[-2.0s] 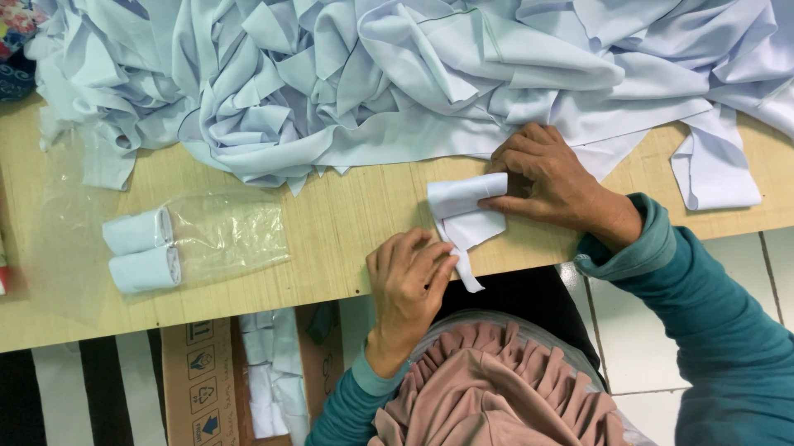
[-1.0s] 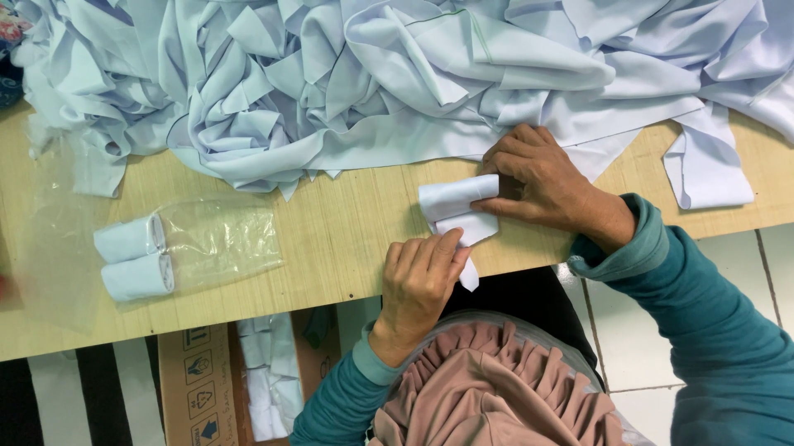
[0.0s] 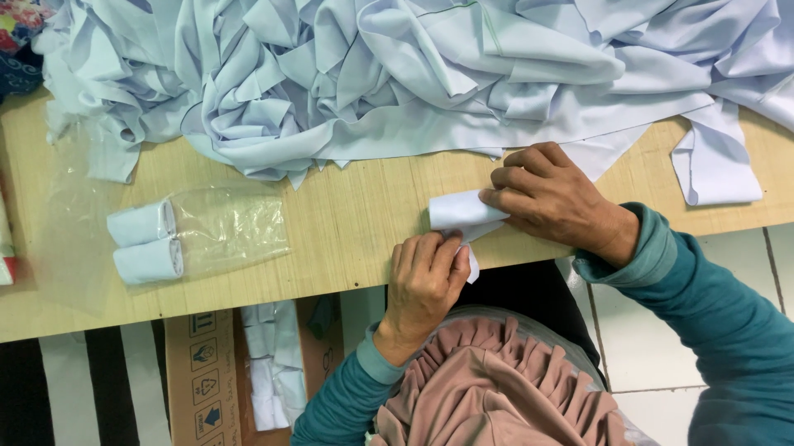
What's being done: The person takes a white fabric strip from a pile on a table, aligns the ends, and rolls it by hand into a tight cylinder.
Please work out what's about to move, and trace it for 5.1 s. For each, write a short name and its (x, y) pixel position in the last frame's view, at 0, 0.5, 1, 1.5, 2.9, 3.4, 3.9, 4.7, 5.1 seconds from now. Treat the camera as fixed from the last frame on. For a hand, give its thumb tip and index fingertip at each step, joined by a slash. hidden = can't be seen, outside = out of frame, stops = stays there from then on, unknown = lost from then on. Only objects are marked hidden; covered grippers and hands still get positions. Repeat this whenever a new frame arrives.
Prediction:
rolled white fabric strip: (469, 211) (470, 211) (468, 213) (474, 212) (411, 89) (442, 103) (452, 105) (455, 116) (469, 125)
left hand: (463, 247)/(456, 241) (461, 237)/(447, 245) (455, 240)/(444, 247) (470, 227)/(448, 186) (422, 101)/(420, 79) (450, 121)/(444, 91) (459, 119)/(452, 87) (477, 130)/(465, 88) (485, 143)/(476, 98)
right hand: (491, 211)/(488, 197) (498, 204)/(494, 201) (483, 215)/(494, 204) (479, 216)/(487, 183) (514, 67)/(535, 26) (483, 92)/(500, 55) (491, 96)/(483, 75) (488, 98)/(506, 18) (496, 89)/(512, 8)

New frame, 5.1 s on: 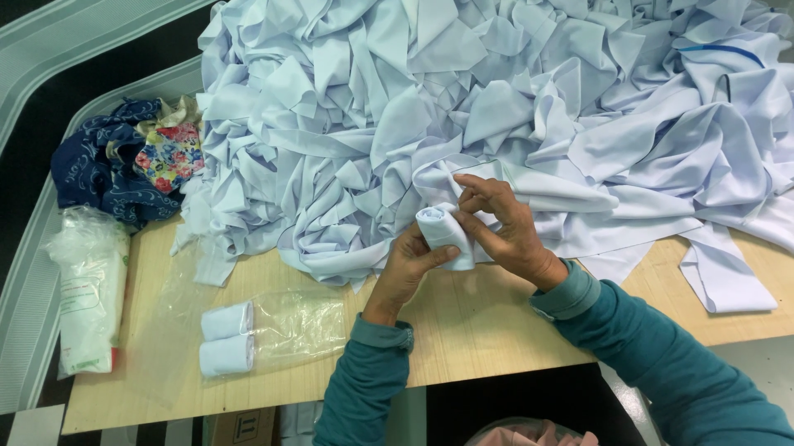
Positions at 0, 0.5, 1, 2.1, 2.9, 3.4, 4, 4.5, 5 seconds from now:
rolled white fabric strip: (444, 238) (451, 248) (438, 252) (361, 291) (352, 282) (343, 295) (322, 297) (320, 299) (279, 309)
clear plastic bag with fabric rolls: (274, 330) (274, 330) (274, 330) (254, 336) (265, 336) (249, 337) (250, 338) (259, 337) (245, 344)
left hand: (459, 250)/(451, 220) (465, 265)/(460, 234) (456, 269)/(454, 238) (324, 322)/(321, 322) (347, 314)/(343, 317) (336, 307)/(337, 310) (344, 303)/(317, 283) (369, 307)/(334, 276) (373, 310)/(335, 277)
right hand: (459, 215)/(458, 173) (457, 210)/(439, 201) (445, 244)/(440, 226) (382, 273)/(379, 251) (375, 265)/(372, 244) (370, 277)/(368, 253) (364, 280)/(374, 256) (356, 283)/(364, 264) (354, 267)/(353, 227)

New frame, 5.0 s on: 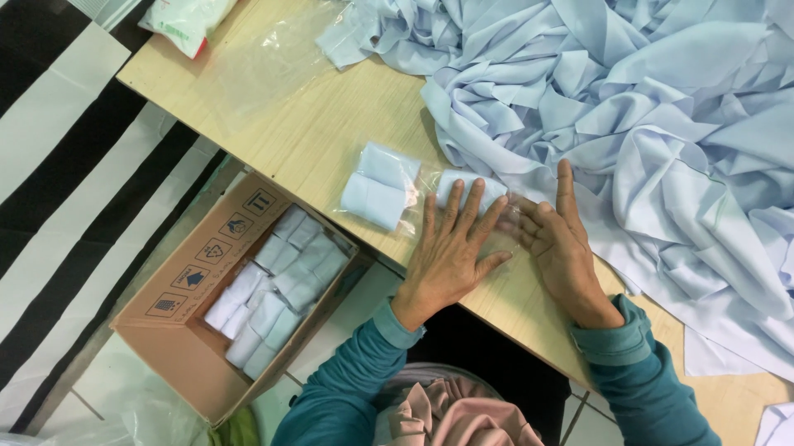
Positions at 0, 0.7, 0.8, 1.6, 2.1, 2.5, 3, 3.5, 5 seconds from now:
rolled white fabric strip: (471, 193) (442, 193) (445, 194) (494, 189) stops
clear plastic bag with fabric rolls: (424, 202) (418, 207) (425, 208) (573, 220) stops
folded white fabric scrap: hidden hidden hidden (779, 247) outside outside outside outside hidden
long crumpled white cloth: hidden hidden hidden outside outside outside (698, 186) (730, 259) (740, 301)
left hand: (513, 258)/(505, 197) (516, 262)/(503, 198) (517, 262)/(508, 200) (546, 207)/(558, 171) (706, 215)/(734, 186) (690, 164)/(711, 162) (586, 81)/(602, 62) (708, 242)/(718, 212) (687, 242)/(683, 235)
right hand: (546, 208)/(565, 164) (518, 210)/(549, 159) (521, 214)/(560, 161) (769, 269)/outside outside outside outside outside outside

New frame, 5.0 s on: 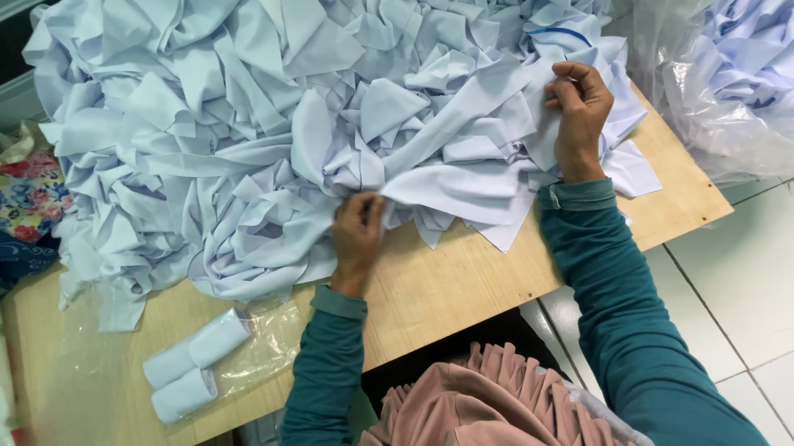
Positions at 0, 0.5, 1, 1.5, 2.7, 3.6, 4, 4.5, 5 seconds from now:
wide tapered white fabric piece: hidden hidden hidden hidden hidden (467, 232) (466, 224) (480, 228) (444, 236)
long crumpled white cloth: (453, 190) (364, 205) (433, 196) (471, 163) (464, 85) (399, 164) stops
left hand: (380, 202)/(376, 199) (318, 193)/(323, 184) (445, 236)/(444, 205) (425, 216)/(426, 209) (396, 214)/(360, 180) (349, 289)/(343, 278) (378, 261)/(355, 254) (365, 280)/(361, 277) (337, 275)/(331, 263)
right hand: (558, 83)/(555, 69) (499, 116)/(489, 115) (455, 166)/(442, 154) (548, 121)/(544, 95) (495, 69)/(461, 60) (543, 189)/(543, 160) (545, 181)/(545, 165) (586, 178)/(591, 163) (510, 158)/(515, 129)

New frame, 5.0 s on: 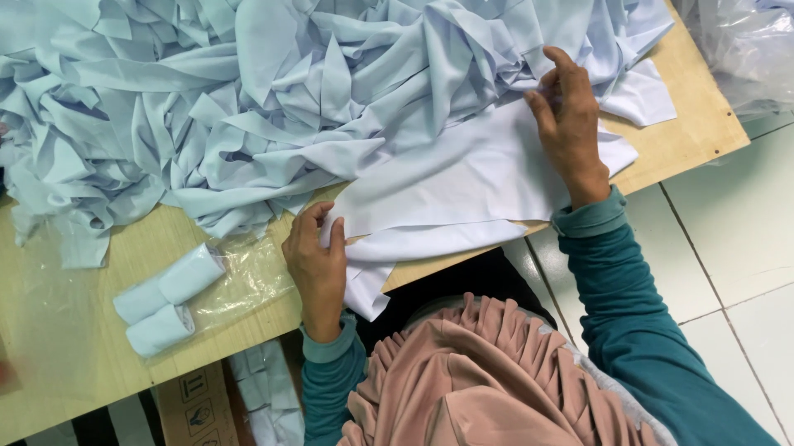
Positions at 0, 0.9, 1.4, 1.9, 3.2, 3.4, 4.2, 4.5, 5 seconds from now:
wide tapered white fabric piece: (459, 180) (452, 164) stops
white fabric strip: (428, 242) (389, 289) (397, 242) (387, 252) (436, 228) (442, 225) (444, 225) (446, 222) (454, 225)
left hand: (337, 223)/(330, 209) (319, 318)/(317, 310) (330, 294)/(328, 285) (322, 326)/(335, 308) (328, 225)/(322, 216) (332, 218)/(324, 208) (325, 216)/(320, 206) (328, 216)/(323, 202) (332, 222)/(325, 210)
right hand: (538, 88)/(549, 50) (518, 254)/(510, 249) (494, 206)/(493, 182) (508, 208)/(502, 201) (566, 173)/(555, 158) (566, 167)/(570, 166) (579, 149)/(597, 182) (581, 150)/(599, 183) (580, 148)/(616, 191)

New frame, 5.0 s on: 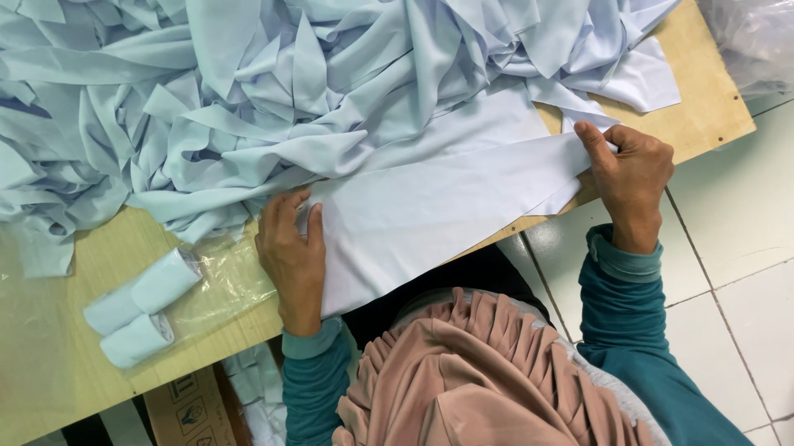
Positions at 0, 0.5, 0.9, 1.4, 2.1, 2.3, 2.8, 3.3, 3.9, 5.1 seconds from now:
wide tapered white fabric piece: (465, 131) (465, 131) (465, 131) (465, 131) (465, 131) (465, 131) (465, 131) (465, 131) (400, 178) (407, 217)
white fabric strip: (447, 208) (434, 213) (427, 212) (428, 214) (425, 220) (427, 219) (433, 222) (438, 226) stops
left hand: (316, 209)/(308, 195) (308, 251)/(303, 240) (354, 290)/(352, 283) (363, 298)/(366, 285) (347, 301)/(350, 289) (334, 288)/(335, 274) (322, 253)/(321, 244) (320, 256)/(317, 244) (306, 218)/(296, 207) (328, 254)/(322, 249)
right hand: (580, 121)/(617, 168) (556, 143)/(567, 155) (527, 208)/(526, 196) (544, 218)/(520, 203) (546, 213)/(537, 209) (548, 192)/(540, 190) (540, 171)/(532, 158) (564, 168)/(566, 157) (503, 133)/(498, 114) (534, 179)/(525, 179)

